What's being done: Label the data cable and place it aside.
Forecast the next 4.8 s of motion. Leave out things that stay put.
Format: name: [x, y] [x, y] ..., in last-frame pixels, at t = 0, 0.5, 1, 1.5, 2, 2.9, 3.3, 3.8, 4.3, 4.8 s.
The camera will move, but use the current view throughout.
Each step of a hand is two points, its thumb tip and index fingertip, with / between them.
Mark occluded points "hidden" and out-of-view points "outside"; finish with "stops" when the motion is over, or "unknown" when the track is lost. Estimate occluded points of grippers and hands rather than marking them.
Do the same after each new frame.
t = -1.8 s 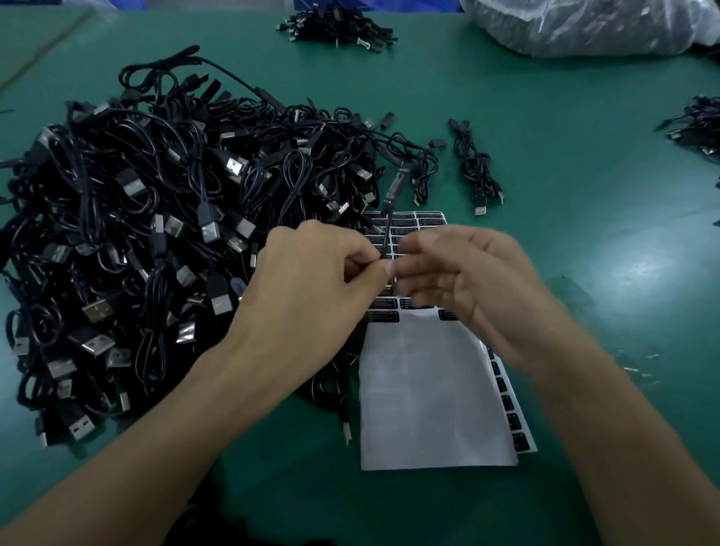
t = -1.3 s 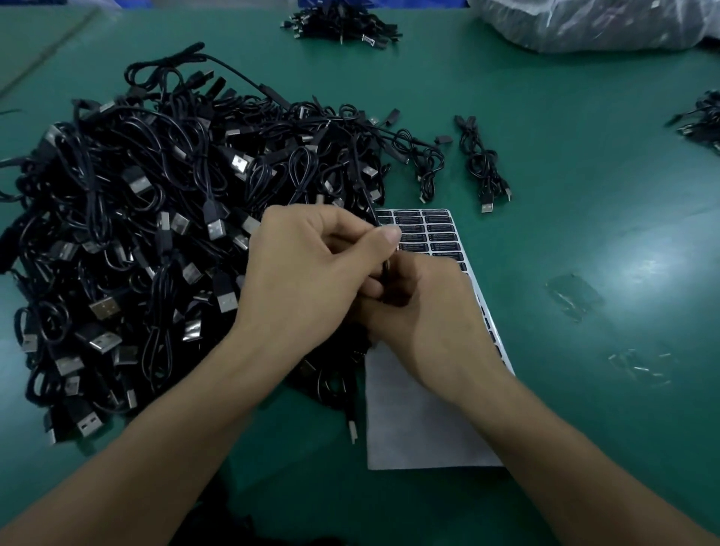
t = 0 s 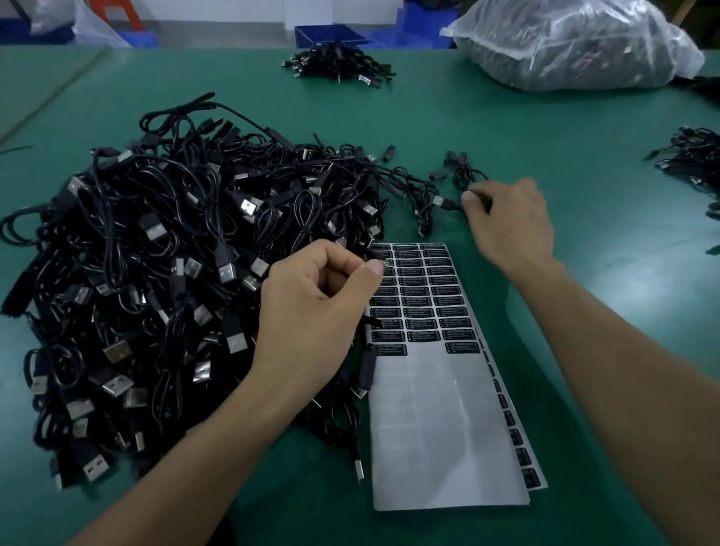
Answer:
partly used sheet of black labels: [434, 366] [434, 366] [436, 365] [433, 392] [418, 403] [409, 411] [436, 367] stops
bundled black USB cable: [481, 203] [469, 210] [488, 208] stops
bundled black USB cable: hidden hidden hidden hidden hidden [310, 209] [374, 258] [309, 234] [389, 289] [376, 277]
left hand: [375, 259]/[371, 285] [379, 263]/[371, 287] [354, 265]/[351, 266] [337, 282]/[342, 257] [347, 263]/[343, 244] [307, 204]/[315, 140] [366, 273]/[381, 242] [333, 225]/[278, 150] [393, 265]/[379, 200] [380, 269]/[370, 290]
right hand: [467, 191]/[470, 188] [481, 216]/[473, 213] [348, 237]/[388, 270] [354, 361]/[374, 331] [360, 308]/[373, 319] [365, 319]/[372, 331] [401, 321]/[378, 310] [323, 382]/[330, 354] [415, 289]/[400, 288] [433, 295]/[431, 312]

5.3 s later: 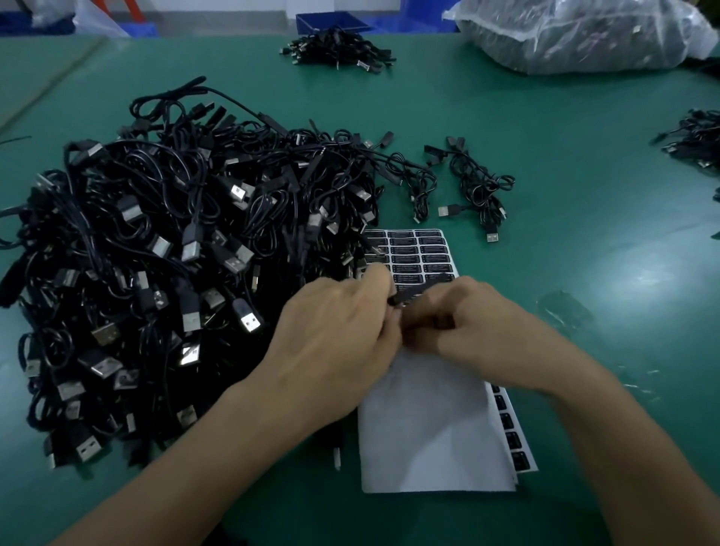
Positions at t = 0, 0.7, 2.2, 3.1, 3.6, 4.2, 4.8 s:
partly used sheet of black labels: [428, 366] [421, 352] [424, 285] [363, 290] [347, 292] [348, 302] [351, 303]
bundled black USB cable: [399, 297] [386, 305] [342, 227] [328, 244] [316, 236] [325, 236] [318, 233]
small black adhesive label: [452, 333] [448, 334] [462, 268] [394, 276] [392, 277] [387, 283] [440, 252]
left hand: [403, 313]/[386, 308] [403, 324]/[371, 314] [356, 242]/[347, 267] [364, 273]/[357, 228] [352, 275]/[348, 281] [349, 271]/[358, 261] [346, 270]/[346, 268]
right hand: [406, 335]/[394, 348] [422, 305]/[443, 256] [464, 270]/[462, 250] [390, 289]/[401, 262] [378, 290]/[399, 263] [371, 284]/[383, 279] [447, 248]/[440, 257]

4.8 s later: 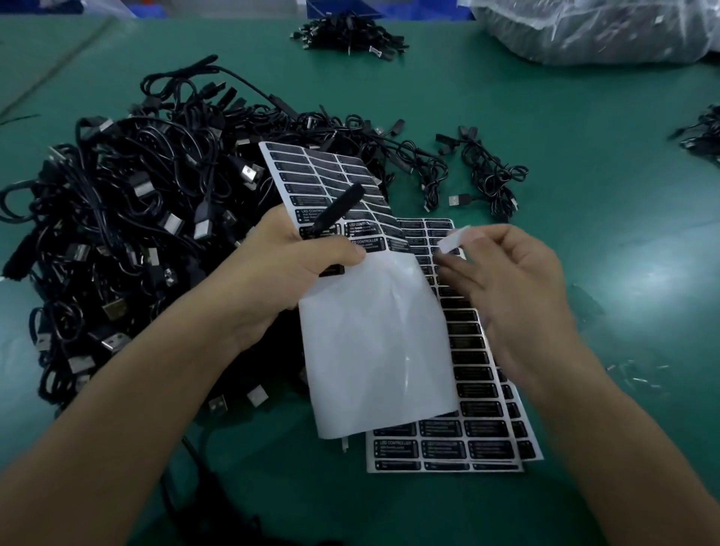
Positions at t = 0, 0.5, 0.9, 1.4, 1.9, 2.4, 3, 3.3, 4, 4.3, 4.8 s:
partly used sheet of black labels: [362, 287] [475, 300] [435, 335] [445, 336] stops
bundled black USB cable: [330, 216] [317, 201] [313, 172] [365, 231] [357, 232] [370, 242] [370, 251] [378, 248] [392, 258] stops
small black adhesive label: [452, 240] [491, 257] [453, 308] [463, 282] [429, 227] [412, 249] [412, 249] [411, 244] [406, 249] stops
left hand: [357, 255]/[357, 253] [364, 184]/[339, 219] [316, 170]/[317, 224] [363, 224]/[374, 242] [352, 236]/[364, 245] [365, 245]/[371, 244] [361, 268]/[370, 263] [366, 259]/[375, 246] [394, 278]/[407, 262] stops
right hand: [460, 236]/[453, 244] [497, 248]/[488, 262] [451, 292]/[448, 304] [467, 264]/[463, 278] [431, 226]/[422, 226] [410, 264]/[420, 213] [404, 257]/[409, 245] [415, 249]/[411, 237] [408, 249]/[419, 236] [408, 251]/[418, 236] [402, 257]/[417, 245]

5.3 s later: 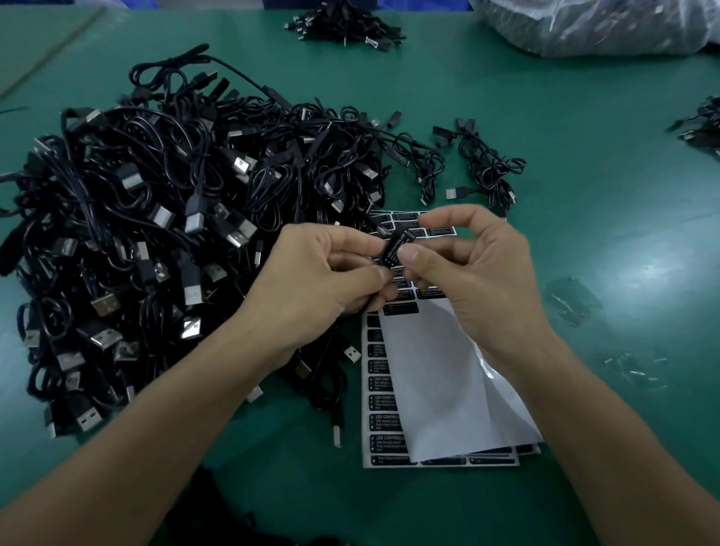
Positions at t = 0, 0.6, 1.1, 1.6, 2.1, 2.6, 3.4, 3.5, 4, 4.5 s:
bundled black USB cable: [387, 254] [389, 256] [389, 256] [388, 256] [388, 256] [391, 253] [394, 251] [394, 255] [392, 259] [402, 249]
small black adhesive label: [397, 247] [397, 248] [397, 248] [396, 247] [396, 244] [399, 242] [405, 242] [406, 243] [402, 254] [412, 241]
left hand: [390, 275]/[393, 256] [388, 277]/[401, 263] [389, 276]/[396, 259] [390, 274]/[394, 256] [391, 277]/[395, 257] [396, 272]/[398, 259] [393, 271]/[400, 271] [403, 275]/[398, 272] [391, 264]/[405, 280] [393, 262]/[403, 256]
right hand: [397, 251]/[419, 223] [396, 252]/[435, 236] [395, 249]/[434, 244] [394, 251]/[435, 248] [396, 251]/[439, 254] [394, 248]/[440, 257] [387, 256]/[401, 229] [389, 255]/[402, 239] [420, 220]/[405, 251] [427, 213]/[417, 230]

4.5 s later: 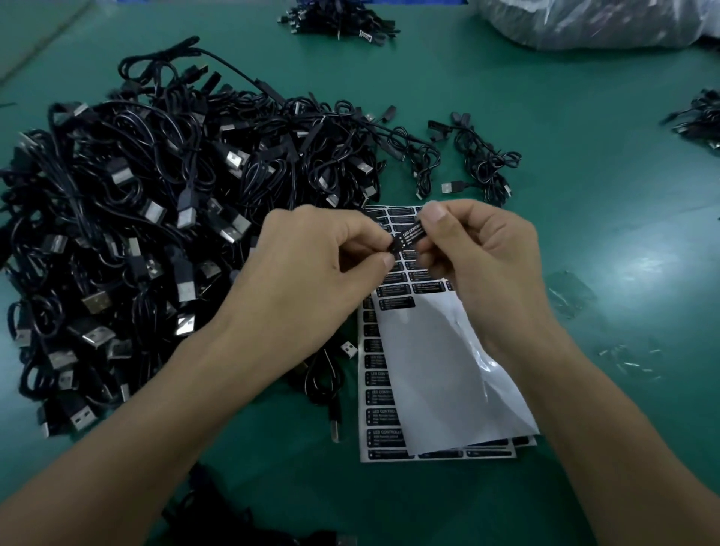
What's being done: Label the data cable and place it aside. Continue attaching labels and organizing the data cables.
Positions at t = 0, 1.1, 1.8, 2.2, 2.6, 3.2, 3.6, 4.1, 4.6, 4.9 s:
partly used sheet of black labels: [436, 325] [436, 325] [436, 325] [436, 325] [450, 314] [430, 330] [415, 329] [437, 321] [420, 340] [423, 345]
bundled black USB cable: [399, 243] [442, 226] [495, 184] [483, 166] [486, 167] [493, 171] stops
left hand: [391, 256]/[401, 250] [326, 170]/[328, 164] [345, 199]/[347, 196] [342, 200]/[344, 200] [433, 307]/[424, 248] [367, 300]/[379, 274] [353, 291]/[363, 280] [359, 304]/[366, 293] [367, 267]/[357, 270] [397, 315]/[384, 286]
right hand: [425, 207]/[415, 224] [458, 154]/[431, 175] [509, 124]/[511, 142] [476, 161]/[498, 151] [432, 140]/[413, 143] [391, 253]/[406, 233] [350, 379]/[401, 252] [424, 289]/[418, 226] [366, 356]/[384, 302] [391, 311]/[396, 289]

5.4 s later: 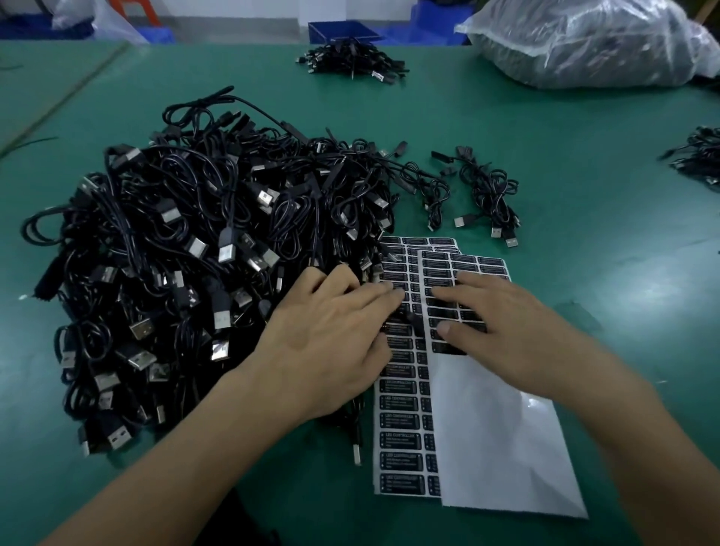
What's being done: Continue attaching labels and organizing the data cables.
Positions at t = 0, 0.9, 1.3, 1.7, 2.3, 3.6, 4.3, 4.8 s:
partly used sheet of black labels: [486, 374] [440, 384] [435, 387] stops
bundled black USB cable: [399, 315] [380, 262] [381, 287] [376, 284] [394, 272] [383, 284] [369, 275] [390, 305]
left hand: [386, 322]/[400, 278] [374, 267]/[374, 275] [399, 274]/[407, 276] [399, 283]/[375, 281] [333, 312]/[340, 303] [405, 269]/[414, 279] [397, 282]/[381, 261] [401, 303]/[386, 305]
right hand: [434, 320]/[427, 282] [382, 343]/[381, 292] [369, 299]/[380, 319] [373, 289]/[362, 283] [478, 223]/[463, 233] [420, 257]/[399, 241] [406, 283]/[396, 269] [442, 266]/[438, 269]

